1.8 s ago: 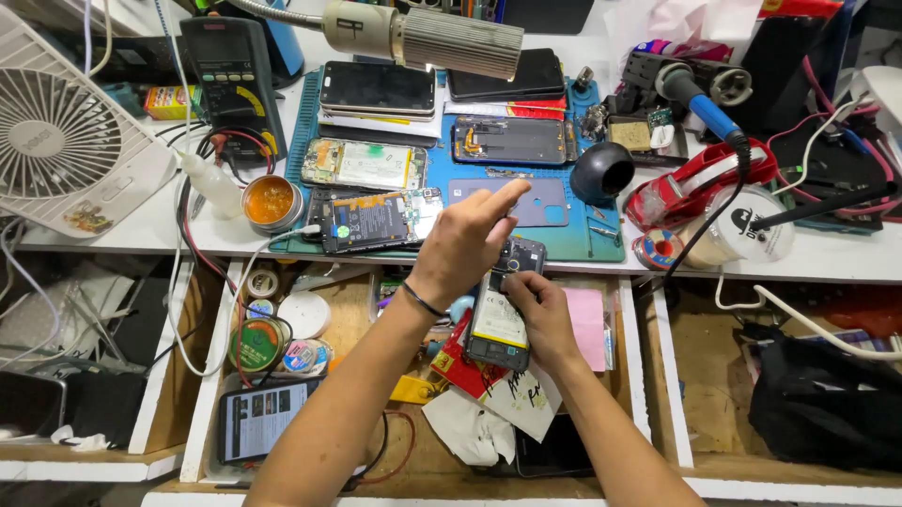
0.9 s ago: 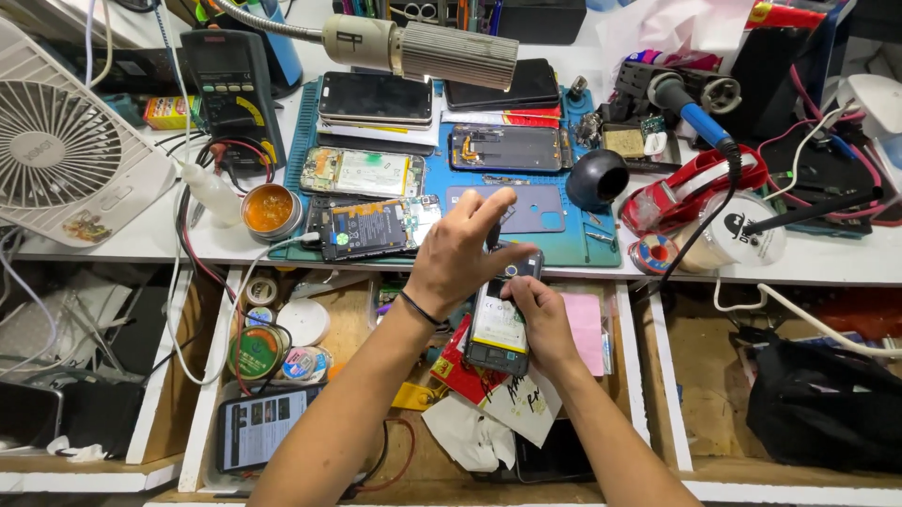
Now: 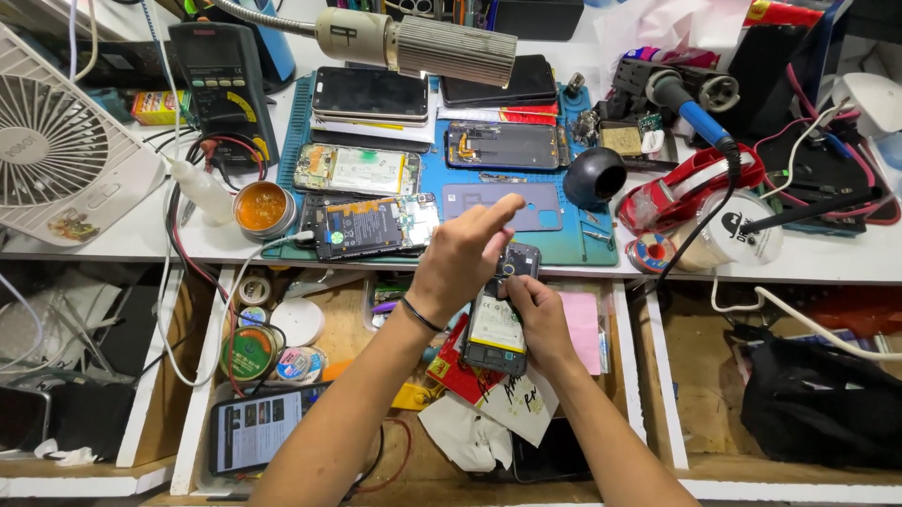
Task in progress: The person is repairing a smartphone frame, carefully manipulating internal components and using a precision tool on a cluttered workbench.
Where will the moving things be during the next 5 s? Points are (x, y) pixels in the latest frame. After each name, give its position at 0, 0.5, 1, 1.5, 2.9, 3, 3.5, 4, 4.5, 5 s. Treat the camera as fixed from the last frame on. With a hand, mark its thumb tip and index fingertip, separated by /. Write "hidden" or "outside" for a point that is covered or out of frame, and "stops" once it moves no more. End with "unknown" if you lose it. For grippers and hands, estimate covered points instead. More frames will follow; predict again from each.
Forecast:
small black precision screwdriver: hidden hidden hidden hidden (461, 264) (466, 268) (471, 273) (485, 283) (487, 285) (462, 231)
left hand: (514, 233)/(530, 202) (508, 233)/(534, 196) (511, 242)/(544, 201) (516, 223)/(511, 187) (480, 277)/(454, 234) (485, 281)/(456, 239) (490, 286)/(468, 248) (496, 296)/(481, 266) (499, 297)/(483, 269) (470, 240)/(460, 208)
right hand: (505, 279)/(495, 299) (510, 278)/(500, 299) (512, 275)/(502, 297) (510, 277)/(498, 298) (528, 271)/(511, 299) (528, 271)/(512, 300) (528, 274)/(516, 300) (532, 274)/(522, 298) (530, 278)/(517, 299) (502, 304)/(489, 298)

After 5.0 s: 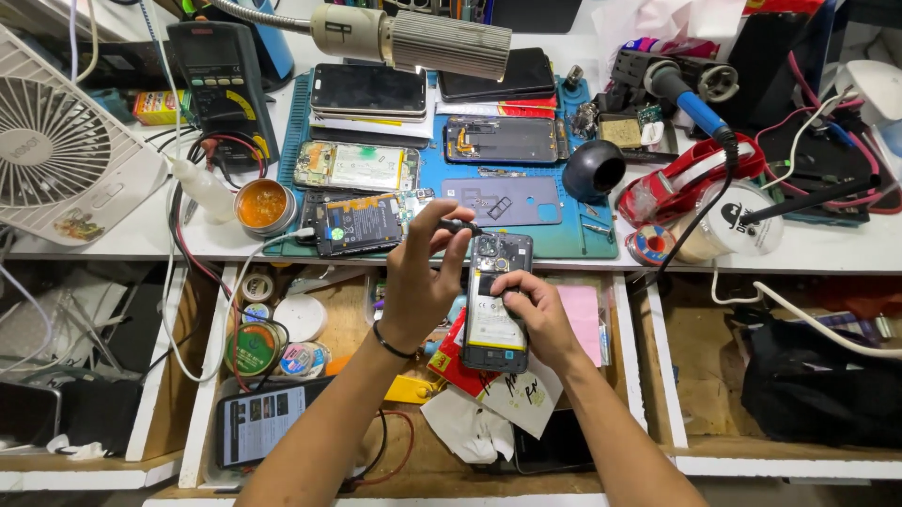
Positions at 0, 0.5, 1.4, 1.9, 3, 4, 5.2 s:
small black precision screwdriver: (457, 227) (496, 212) hidden hidden hidden hidden hidden
left hand: (465, 236)/(454, 203) (492, 229)/(506, 189) (476, 224)/(497, 179) (497, 209)/(517, 174) (491, 210)/(494, 176) (500, 204)/(510, 175) (490, 222)/(508, 178)

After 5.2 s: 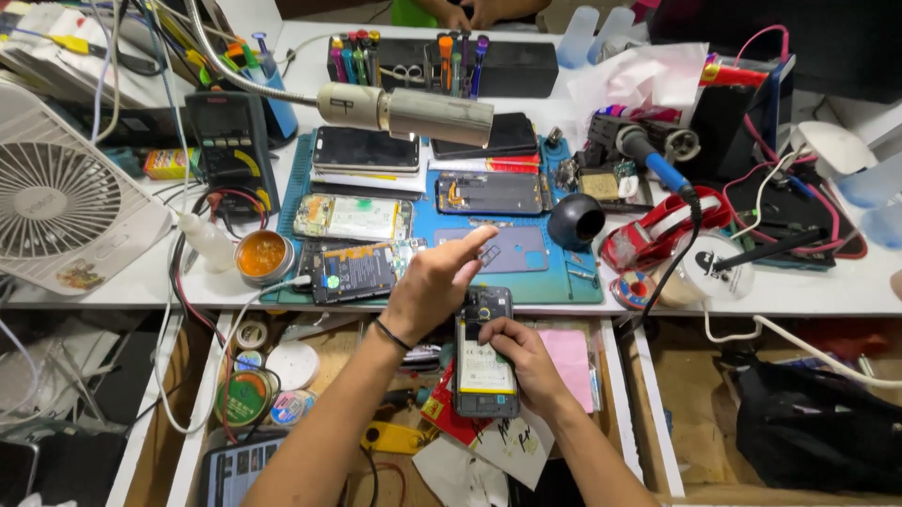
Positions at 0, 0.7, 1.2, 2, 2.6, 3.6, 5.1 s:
opened smartphone with exposed white battery: (486, 352) (485, 351) (485, 352) (486, 350) (485, 349) (507, 335) (524, 325)
small black precision screwdriver: hidden hidden hidden hidden hidden (440, 223) (448, 248)
left hand: (480, 269)/(495, 228) (483, 270)/(514, 231) (483, 266)/(510, 236) (479, 267)/(508, 232) (473, 256)/(482, 228) (455, 231)/(449, 211) (438, 252)/(453, 231)
right hand: (490, 339)/(486, 344) (488, 341)/(480, 341) (490, 341)/(479, 341) (490, 342)/(481, 343) (491, 341)/(479, 341) (517, 325)/(505, 327) (537, 318)/(530, 317)

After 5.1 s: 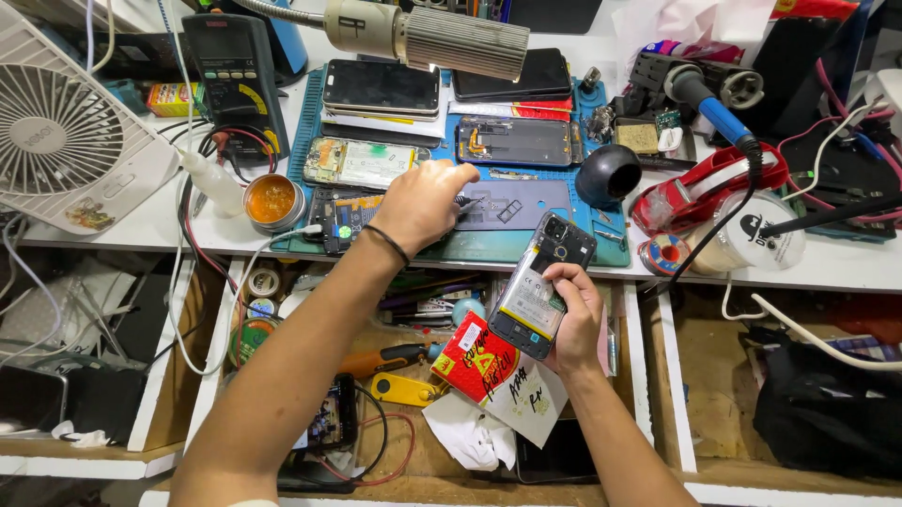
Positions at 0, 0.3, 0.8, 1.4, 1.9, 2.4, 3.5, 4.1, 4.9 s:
opened smartphone with exposed white battery: (541, 286) (546, 286) (547, 285) (544, 286) (545, 285) (546, 285) (536, 286) (532, 289) (518, 303)
small black precision screwdriver: (464, 201) hidden hidden hidden hidden hidden hidden (478, 266) (485, 276)
left hand: (453, 205)/(470, 184) (459, 204)/(466, 196) (457, 204)/(462, 199) (459, 235)/(473, 219) (470, 253)/(474, 228) (470, 256)/(471, 227) (482, 305)/(518, 228) (506, 279)/(508, 208) (498, 289)/(473, 246)
right hand: (555, 280)/(547, 278) (561, 281)/(552, 278) (562, 282)/(552, 278) (560, 281)/(551, 277) (557, 283)/(548, 279) (560, 282)/(550, 279) (548, 272)/(527, 266) (537, 271)/(529, 282) (542, 276)/(529, 301)

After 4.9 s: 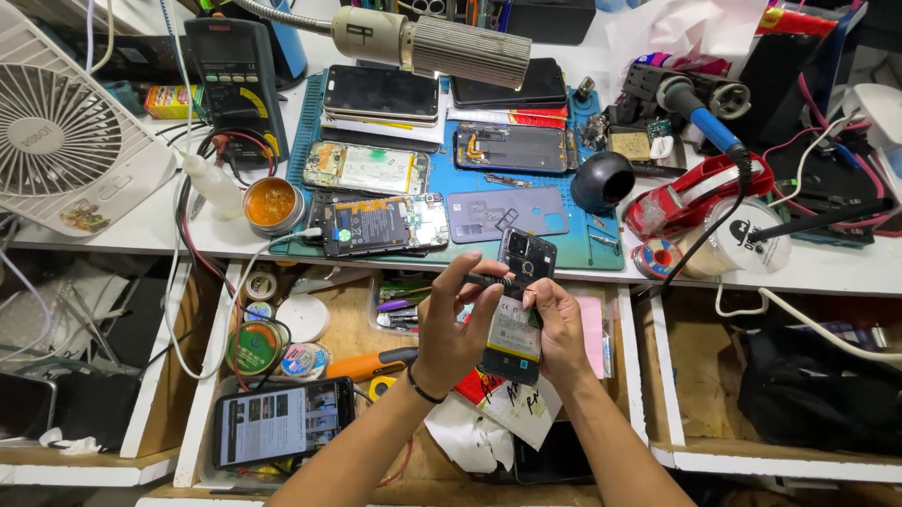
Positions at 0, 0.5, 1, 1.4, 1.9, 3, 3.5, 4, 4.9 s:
opened smartphone with exposed white battery: (517, 307) (517, 306) (518, 305) (517, 305) (514, 310) (495, 318) (490, 322) stops
left hand: (500, 293)/(477, 250) (501, 293)/(478, 249) (500, 295)/(482, 252) (500, 292)/(491, 254) (499, 291)/(489, 254) (497, 292)/(492, 269) (491, 282)/(493, 264) (493, 281)/(511, 257) (525, 232)/(538, 195)
right hand: (541, 280)/(528, 305) (541, 280)/(527, 306) (539, 281)/(528, 308) (534, 280)/(526, 307) (533, 281)/(521, 306) (516, 301)/(559, 242) (510, 304)/(551, 244) (507, 307)/(544, 244) (500, 301)/(499, 268)

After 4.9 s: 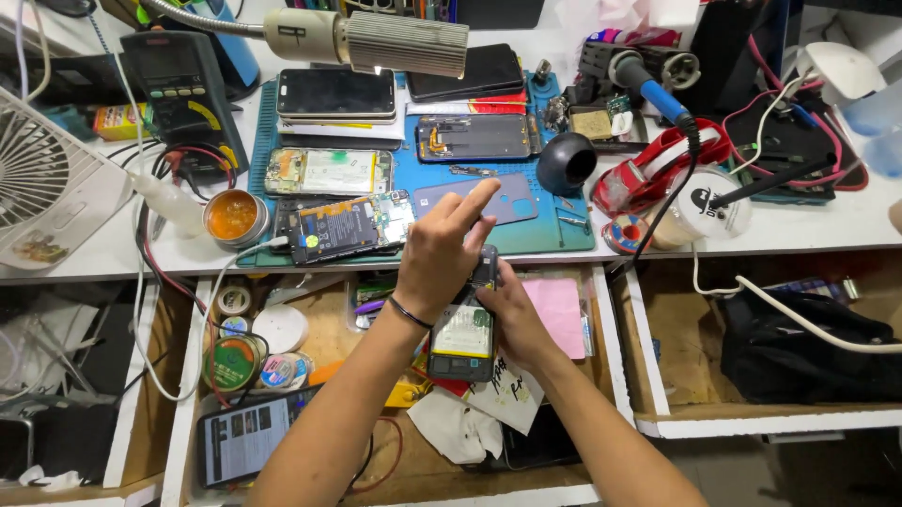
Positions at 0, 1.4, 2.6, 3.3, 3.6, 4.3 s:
opened smartphone with exposed white battery: (464, 314) (467, 314) (468, 314) (467, 315) (474, 310) (493, 299)
small black precision screwdriver: hidden (487, 236) (477, 232) (481, 240) (418, 183) (433, 143)
left hand: (489, 221)/(497, 182) (496, 241)/(523, 197) (496, 232)/(497, 187) (499, 245)/(513, 194) (425, 185)/(411, 151) (432, 174)/(438, 150)
right hand: (474, 292)/(472, 259) (478, 284)/(473, 265) (480, 283)/(472, 267) (479, 284)/(474, 264) (489, 281)/(481, 260) (505, 277)/(480, 269)

